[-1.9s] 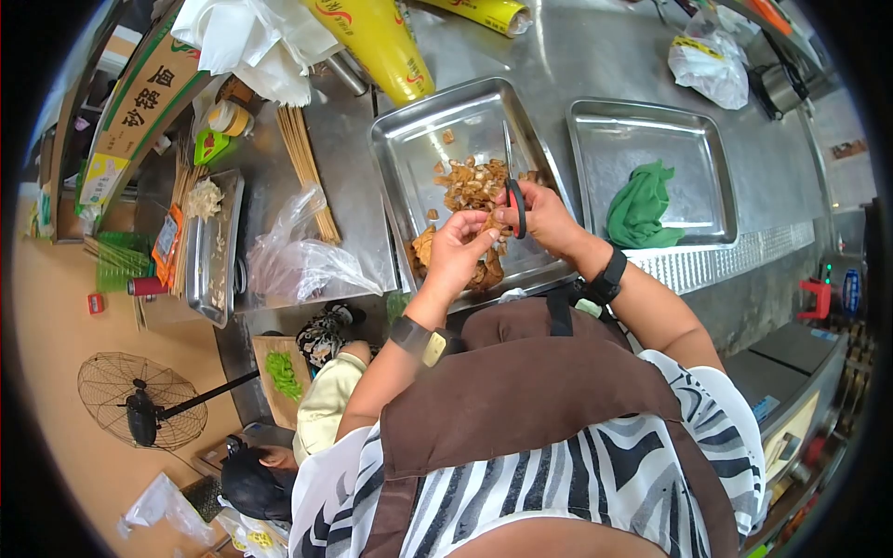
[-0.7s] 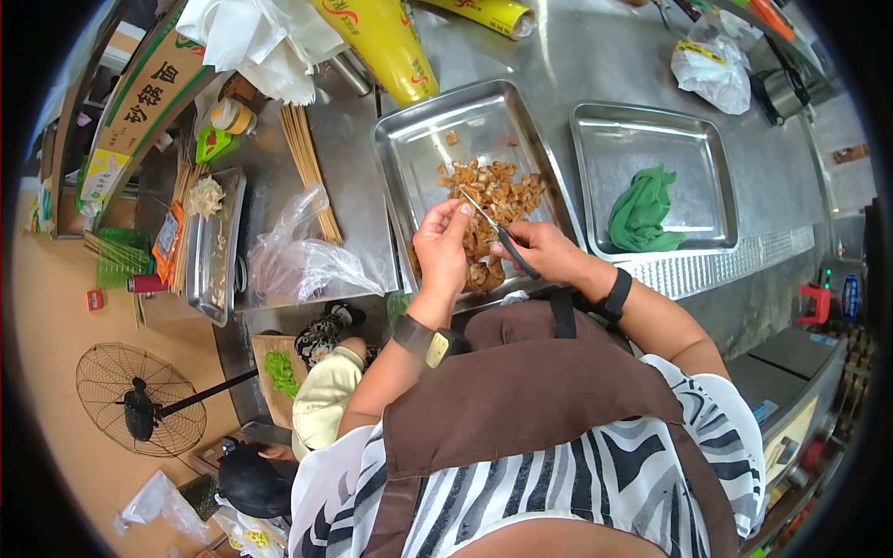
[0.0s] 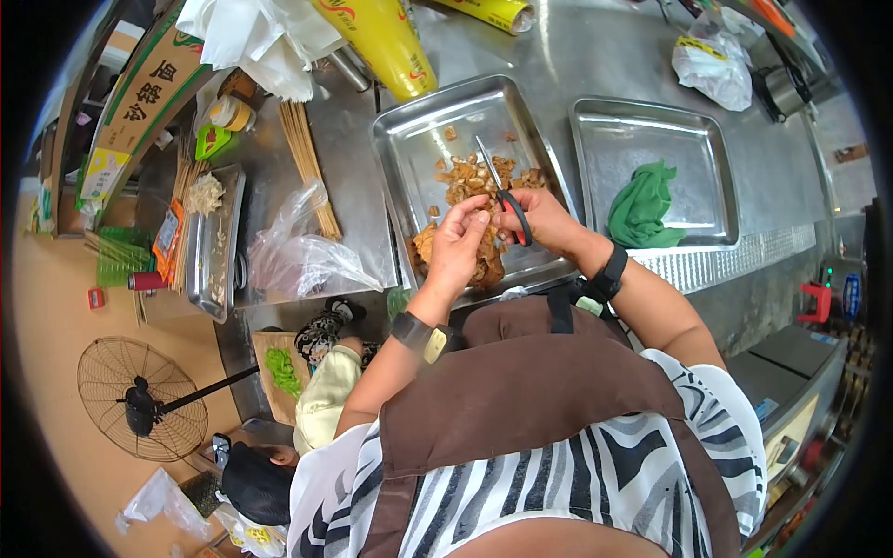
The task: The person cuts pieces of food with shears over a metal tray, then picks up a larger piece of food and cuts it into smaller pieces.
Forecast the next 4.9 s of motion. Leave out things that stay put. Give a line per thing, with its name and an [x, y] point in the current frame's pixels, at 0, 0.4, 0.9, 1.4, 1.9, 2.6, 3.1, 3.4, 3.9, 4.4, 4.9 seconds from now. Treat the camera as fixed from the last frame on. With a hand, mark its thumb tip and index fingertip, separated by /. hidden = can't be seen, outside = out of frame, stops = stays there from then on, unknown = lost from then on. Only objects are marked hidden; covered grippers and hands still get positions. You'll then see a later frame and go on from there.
black and red kitchen shears: [502, 193] [507, 189] [503, 228] [504, 225] [505, 194] [510, 212] [497, 229] [497, 228] [506, 220] [508, 188] [517, 233]
piece of brown food: [490, 211] [486, 210] [471, 213] [472, 213] [487, 213] [470, 211] [472, 226] [472, 226] [475, 221] [493, 217] [477, 219]
left hand: [487, 215]/[487, 201] [483, 216]/[483, 211] [471, 211]/[473, 205] [470, 210]/[474, 208] [484, 218]/[482, 210] [465, 205]/[465, 199] [466, 206]/[470, 204] [465, 206]/[469, 204] [465, 205]/[465, 202] [492, 222]/[492, 213] [471, 206]/[471, 201]
right hand: [494, 218]/[498, 219] [495, 206]/[503, 210] [498, 252]/[519, 248] [500, 244]/[525, 244] [495, 220]/[500, 219] [498, 227]/[509, 225] [490, 249]/[516, 244] [489, 244]/[515, 242] [495, 238]/[511, 242] [500, 214]/[497, 212] [511, 251]/[527, 247]

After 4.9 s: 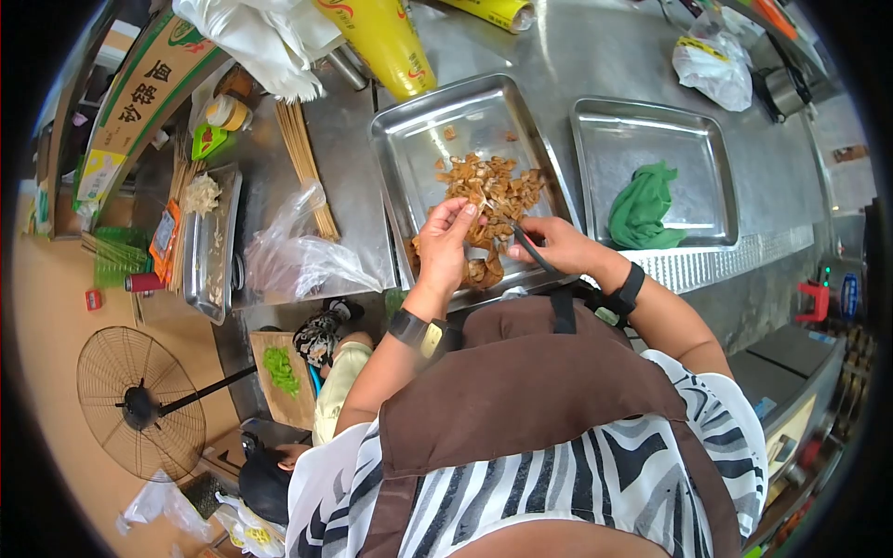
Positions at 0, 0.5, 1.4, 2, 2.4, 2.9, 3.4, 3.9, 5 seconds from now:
black and red kitchen shears: [518, 234] [509, 231] [508, 183] [505, 184] [507, 231] [500, 231] [511, 211] [508, 195] [496, 231]
left hand: [471, 208]/[471, 202] [474, 210]/[474, 204] [491, 222]/[488, 211] [483, 217]/[486, 213] [457, 204]/[460, 205] [463, 207]/[466, 209] [476, 213]/[475, 213] [487, 220]/[492, 216] [464, 206]/[466, 204]
right hand: [512, 253]/[528, 249] [505, 249]/[526, 249] [498, 207]/[500, 207] [496, 208]/[500, 208] [501, 254]/[523, 245] [496, 249]/[519, 246] [499, 227]/[511, 236] [497, 216]/[502, 221] [490, 247]/[515, 248]

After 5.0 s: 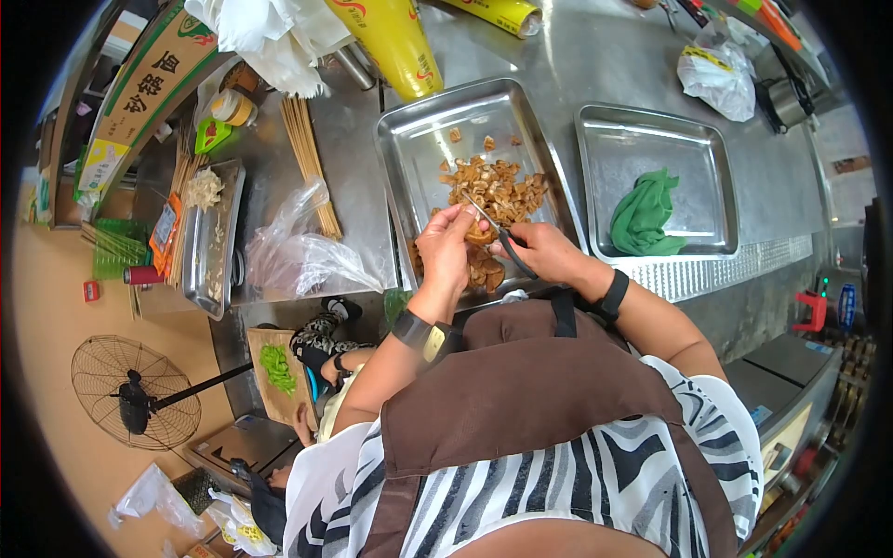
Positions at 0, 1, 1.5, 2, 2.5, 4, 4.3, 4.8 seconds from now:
black and red kitchen shears: [501, 234] [513, 183] [518, 181] [504, 207] [479, 223] [513, 243] [505, 243] [503, 238]
piece of brown food: [477, 230] [488, 211] [484, 213] [473, 246] [441, 235] [471, 241] [476, 243] [478, 241]
left hand: [470, 208]/[471, 206] [489, 225]/[484, 199] [482, 203]/[485, 213] [475, 217]/[483, 211] [435, 215]/[441, 208] [460, 206]/[465, 201] [466, 206]/[471, 195] [468, 208]/[464, 208]
right hand: [494, 249]/[518, 251] [500, 205]/[506, 206] [496, 193]/[501, 189] [479, 220]/[489, 213] [466, 237]/[475, 231] [502, 257]/[526, 255] [499, 261]/[500, 244] [497, 253]/[521, 256]

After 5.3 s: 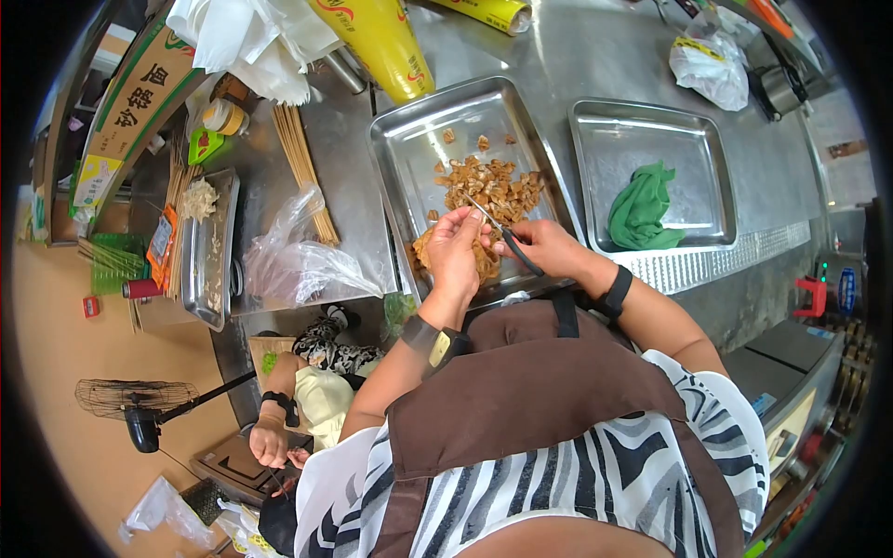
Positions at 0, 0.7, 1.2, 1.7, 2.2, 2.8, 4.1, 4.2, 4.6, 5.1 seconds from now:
black and red kitchen shears: [504, 234] [506, 195] [518, 236] [504, 237] [507, 234] [514, 248] [499, 242] [500, 242] [502, 238] [508, 214]
piece of brown food: [483, 246] [492, 232] [469, 235] [479, 240] [476, 238] [469, 233] [474, 239] [475, 240] [475, 240] [494, 232]
left hand: [475, 214]/[472, 211] [488, 230]/[491, 230] [457, 210]/[463, 210] [470, 213]/[473, 212] [471, 214]/[475, 211] [459, 213]/[465, 209] [462, 213]/[459, 206] [466, 214]/[463, 211] [469, 215]/[467, 209] [482, 222]/[486, 217]
right hand: [497, 248]/[518, 256] [497, 217]/[499, 216] [504, 245]/[521, 248] [494, 250]/[513, 258] [496, 245]/[515, 253] [512, 262]/[530, 274] [493, 260]/[501, 257] [493, 257]/[515, 263] [496, 250]/[521, 258] [492, 228]/[498, 232]

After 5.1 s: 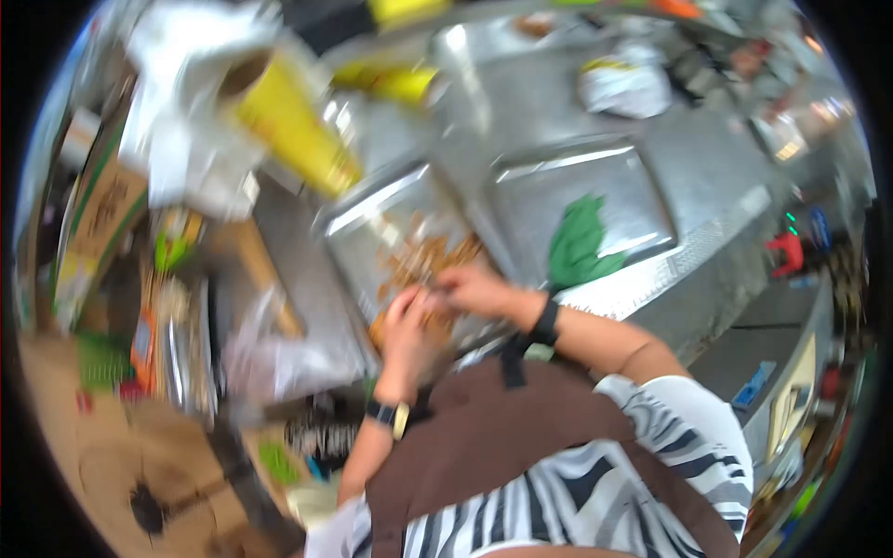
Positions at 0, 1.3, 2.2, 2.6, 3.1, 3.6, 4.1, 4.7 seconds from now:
black and red kitchen shears: [441, 286] [428, 272] [437, 300] [446, 294] [446, 311] [441, 308] [442, 304] [435, 270]
piece of brown food: [433, 304] [412, 298] [411, 304] [412, 302] [418, 309] [416, 309] [416, 311] [429, 312]
left hand: [420, 298]/[424, 292] [403, 290]/[404, 283] [400, 288]/[403, 282] [402, 289]/[405, 281] [407, 289]/[406, 275] [404, 290]/[400, 284] [404, 291]/[401, 286] [419, 291]/[420, 283]
right hand: [429, 303]/[437, 304] [421, 292]/[432, 292] [430, 318]/[446, 309] [439, 309]/[463, 309] [441, 328]/[465, 327] [435, 323]/[457, 328] [438, 325]/[436, 311] [428, 293]/[435, 298]

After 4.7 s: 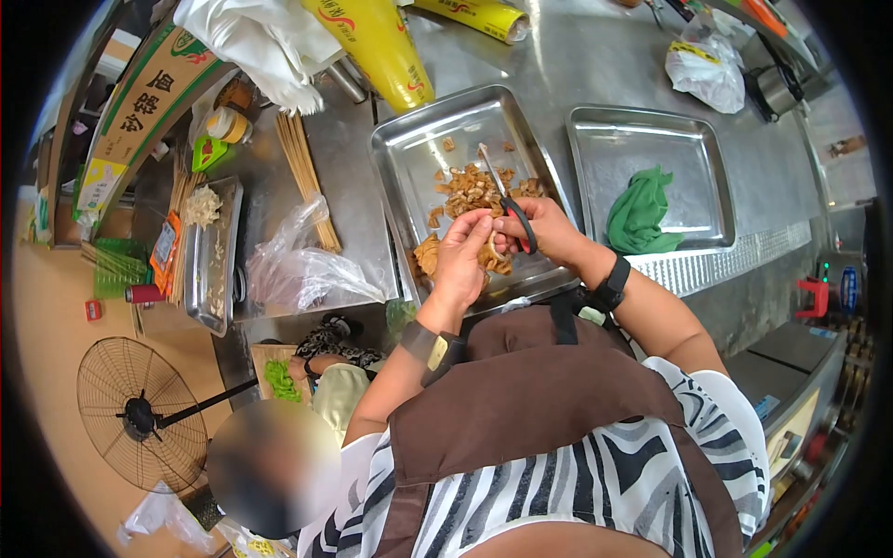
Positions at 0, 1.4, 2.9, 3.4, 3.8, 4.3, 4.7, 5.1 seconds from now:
black and red kitchen shears: [507, 199] [507, 235] [509, 243] [523, 244] [553, 234] [592, 241] [621, 235] [614, 226]
piece of brown food: [491, 243] [479, 244] [480, 240] [468, 254] [492, 255] hidden hidden hidden
left hand: [484, 219]/[486, 211] [473, 216]/[482, 216] [473, 219]/[477, 216] [465, 234]/[465, 230] [488, 235]/[497, 234] [504, 266]/[501, 245] [509, 237]/[513, 237] [508, 241]/[518, 239]
right hand: [495, 222]/[501, 229] [502, 255]/[528, 251] [506, 258]/[528, 257] [521, 263]/[530, 260] [549, 252]/[549, 249] [599, 248]/[584, 255] [629, 246]/[614, 254] [623, 238]/[606, 245]

